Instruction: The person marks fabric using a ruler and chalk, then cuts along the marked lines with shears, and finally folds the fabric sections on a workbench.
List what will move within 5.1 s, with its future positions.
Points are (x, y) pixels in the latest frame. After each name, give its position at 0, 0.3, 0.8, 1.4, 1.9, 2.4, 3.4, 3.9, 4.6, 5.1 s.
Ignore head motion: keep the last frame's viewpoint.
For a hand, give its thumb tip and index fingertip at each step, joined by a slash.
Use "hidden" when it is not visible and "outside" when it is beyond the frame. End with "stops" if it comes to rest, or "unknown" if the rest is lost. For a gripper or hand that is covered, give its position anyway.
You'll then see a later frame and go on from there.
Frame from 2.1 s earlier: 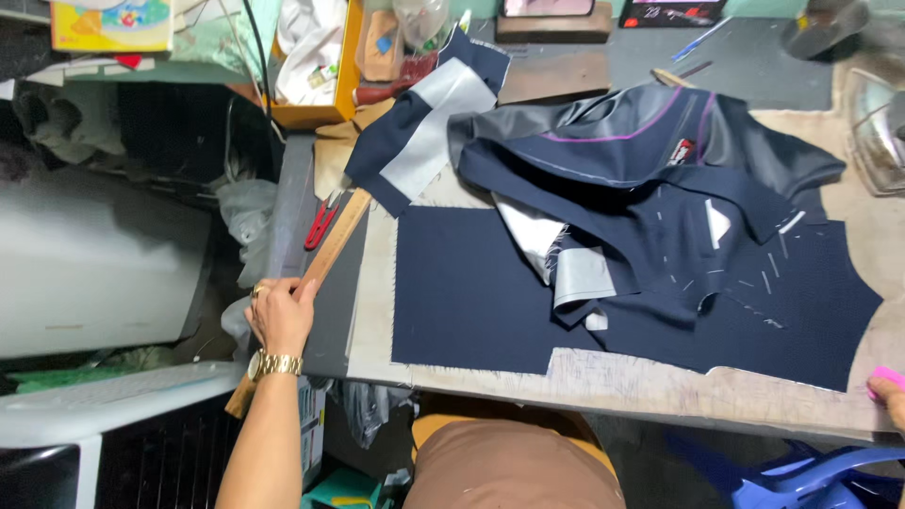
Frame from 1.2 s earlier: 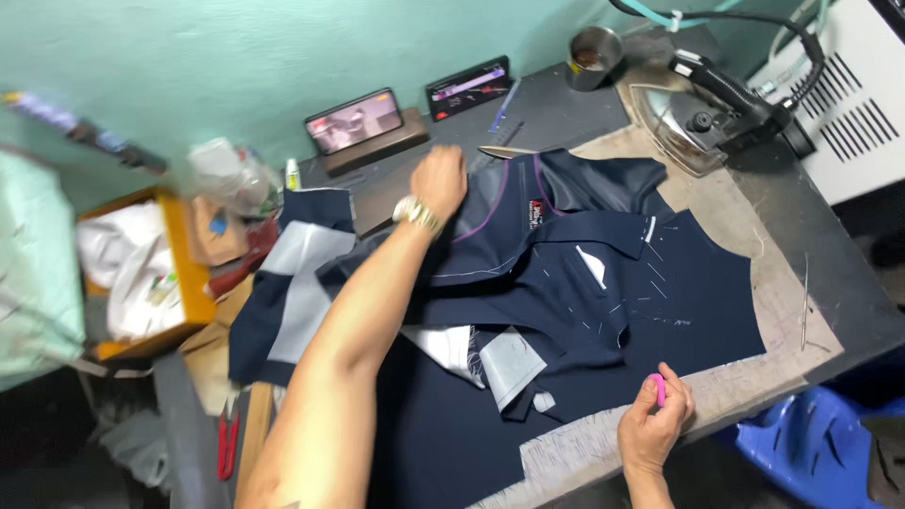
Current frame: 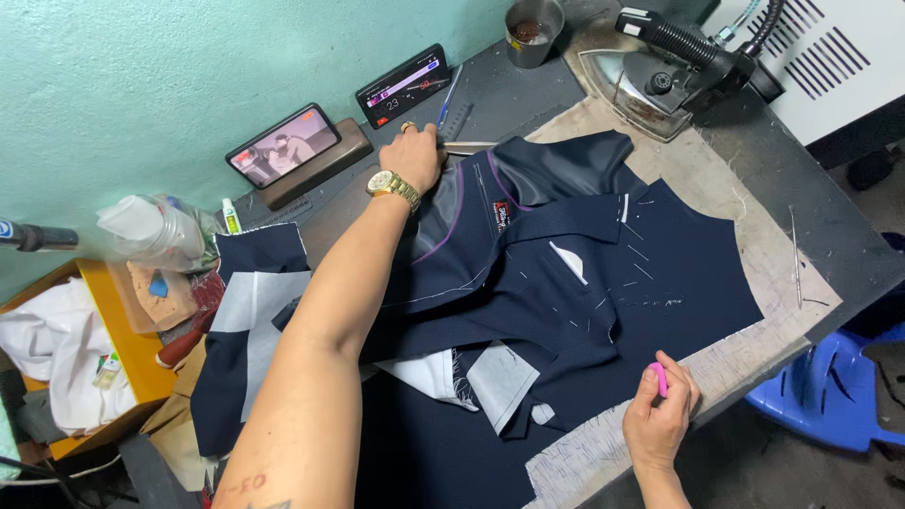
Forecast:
pink tailor's chalk: (660, 379) (662, 379) (660, 381) (663, 382) (662, 382) (667, 379) outside (550, 507) outside outside
clear purple plastic ruler: (458, 122) (441, 123) (454, 124) (454, 107) (468, 65) (453, 85) outside outside outside outside
left hand: (443, 151)/(430, 141) (415, 168)/(412, 155) (413, 171)/(418, 160) (411, 151)/(405, 132) (390, 104)/(396, 93) (388, 114)/(393, 106) outside outside outside outside
right hand: (651, 372)/(655, 367) (654, 371)/(658, 368) (653, 374)/(656, 371) (655, 375)/(658, 372) (655, 375)/(657, 373) (661, 373)/(663, 370) (575, 504)/(571, 497) (540, 508)/(548, 488) outside/(552, 494) outside/(550, 500)

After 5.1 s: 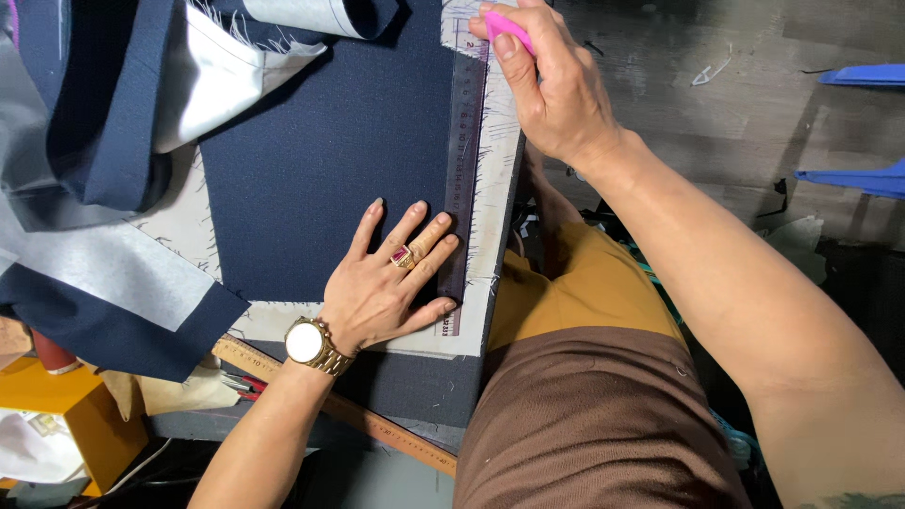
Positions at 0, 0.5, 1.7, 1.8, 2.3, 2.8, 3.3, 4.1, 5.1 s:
pink tailor's chalk: (508, 31) (509, 30) (522, 38) (521, 37) (513, 30) (502, 23) (498, 11) (536, 135) (528, 68)
left hand: (456, 300)/(457, 238) (455, 303)/(457, 240) (457, 301)/(458, 238) (457, 301)/(458, 238) (456, 300)/(457, 238) (449, 259)/(445, 254) (465, 251)/(473, 123) (444, 208)/(466, 129) (443, 218)/(468, 132)
right hand: (503, 43)/(487, 19) (504, 38)/(487, 22) (504, 37)/(494, 29) (501, 35)/(491, 27) (501, 33)/(488, 23) (498, 32)/(485, 22) (492, 22)/(495, 27) (541, 122)/(519, 111) (528, 71)/(522, 102)

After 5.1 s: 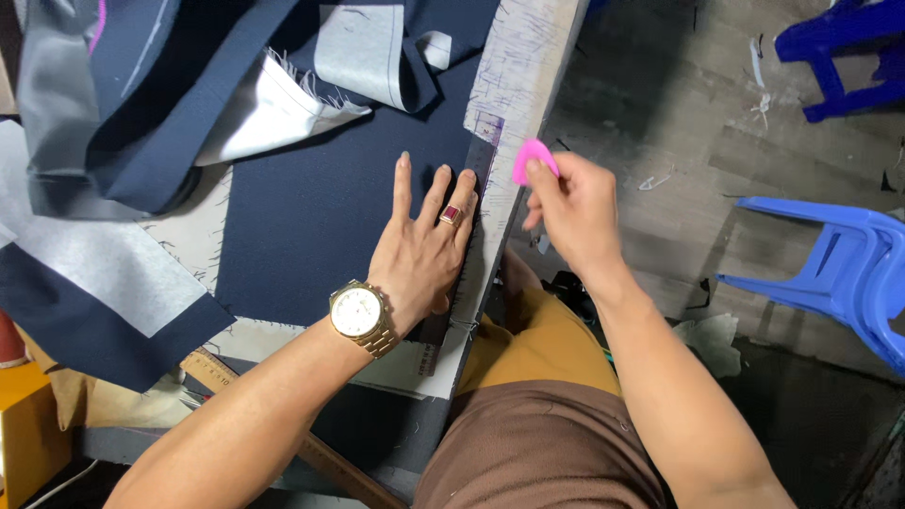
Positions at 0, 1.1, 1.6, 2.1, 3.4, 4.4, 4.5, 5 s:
pink tailor's chalk: (533, 161) (515, 143) (506, 156) (507, 172) (515, 141) (487, 256) (489, 262) (492, 231)
left hand: (440, 266)/(474, 199) (464, 244)/(479, 195) (463, 239)/(478, 195) (447, 243)/(474, 195) (441, 294)/(475, 199) (468, 239)/(478, 193) (465, 242)/(478, 193) (468, 236)/(478, 191)
right hand: (533, 164)/(525, 185) (514, 142)/(510, 140) (506, 154)/(501, 164) (510, 170)/(515, 156) (517, 145)/(529, 126) (481, 259)/(471, 257) (485, 270)/(480, 250) (487, 226)/(482, 227)

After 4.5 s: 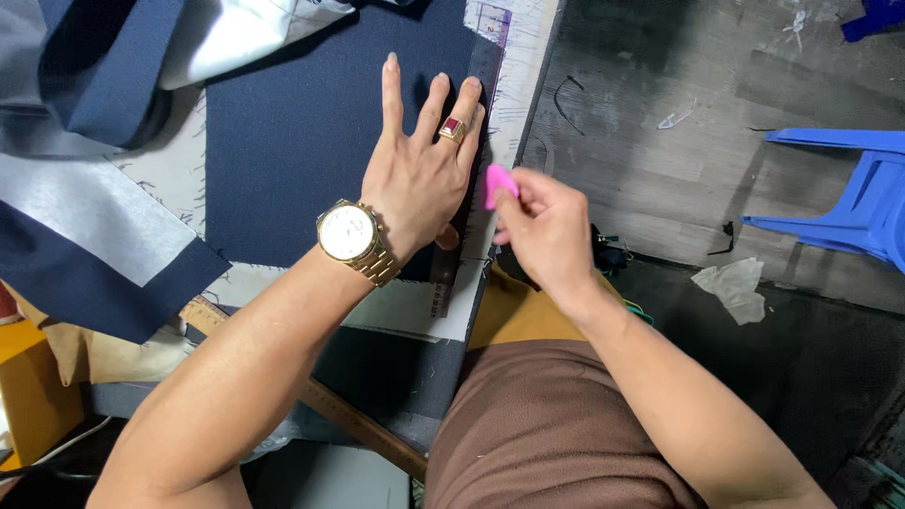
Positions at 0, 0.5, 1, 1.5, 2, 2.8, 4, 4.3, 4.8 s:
pink tailor's chalk: (499, 185) (502, 147) (485, 209) (464, 288) (516, 283) outside outside stops
clear purple plastic ruler: (468, 167) (468, 168) (463, 176) (465, 180) (427, 186) (339, 285) (334, 334) (319, 338) (325, 342)
unfinished navy jacket: (290, 78) (290, 78) (290, 78) (290, 78) (290, 78) (290, 78) (290, 78) outside outside
left hand: (471, 167)/(483, 110) (475, 159)/(483, 108) (472, 176)/(482, 105) (456, 249)/(480, 101) (395, 237)/(418, 168) (394, 347)/(373, 356) (379, 365)/(355, 371) (388, 314)/(355, 338) (597, 316)/(591, 323)
right hand: (495, 197)/(488, 174) (496, 144)/(489, 147) (481, 212)/(477, 216) (462, 300)/(458, 307) (518, 290)/(513, 283) outside outside outside outside

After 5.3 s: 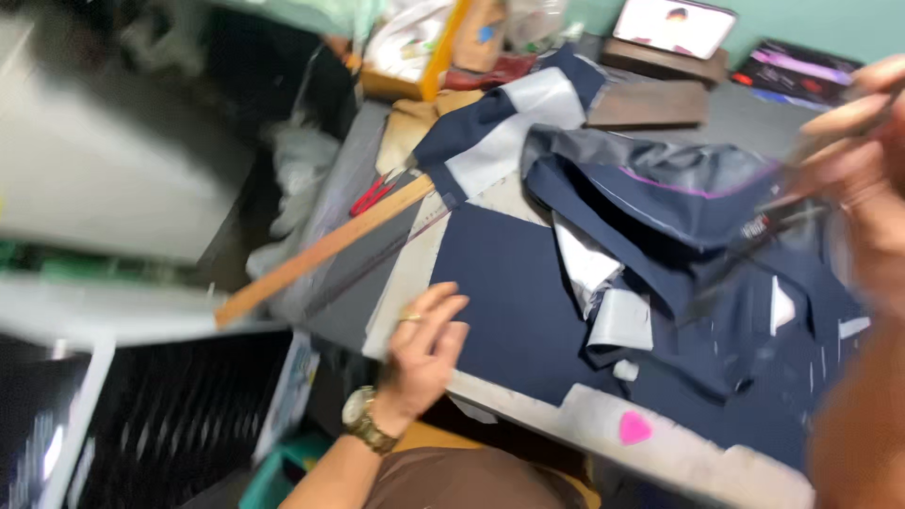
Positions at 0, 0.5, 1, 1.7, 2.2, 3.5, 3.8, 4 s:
wooden ruler: (325, 249) (325, 249) (319, 255) (345, 238) (350, 232) (379, 237) stops
clear purple plastic ruler: (379, 260) (379, 260) (380, 261) (393, 236) (409, 222) (445, 224) stops
large metal shears: (626, 222) (408, 327) (426, 394) (407, 425) (362, 407) (343, 353) stops
left hand: (453, 326)/(460, 302) (411, 320)/(431, 321) (331, 290)/(351, 276) (385, 261)/(409, 254) (410, 271)/(430, 267) (412, 348)/(414, 358) stops

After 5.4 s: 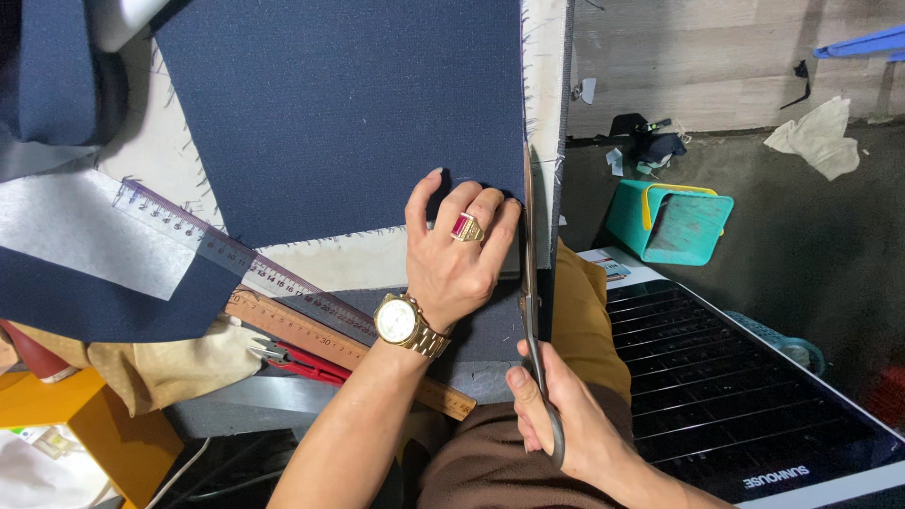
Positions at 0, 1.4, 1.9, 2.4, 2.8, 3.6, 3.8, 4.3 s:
large metal shears: (530, 297) (531, 262) (532, 266) (533, 219) (535, 213) (536, 184) (534, 174) (534, 168)
right hand: (512, 372)/(509, 361) (509, 338)/(510, 334) (513, 340)/(510, 332) (504, 298)/(510, 292) (503, 296)/(508, 295) (508, 267)/(511, 270) (500, 251)/(509, 257) (496, 248)/(507, 256)

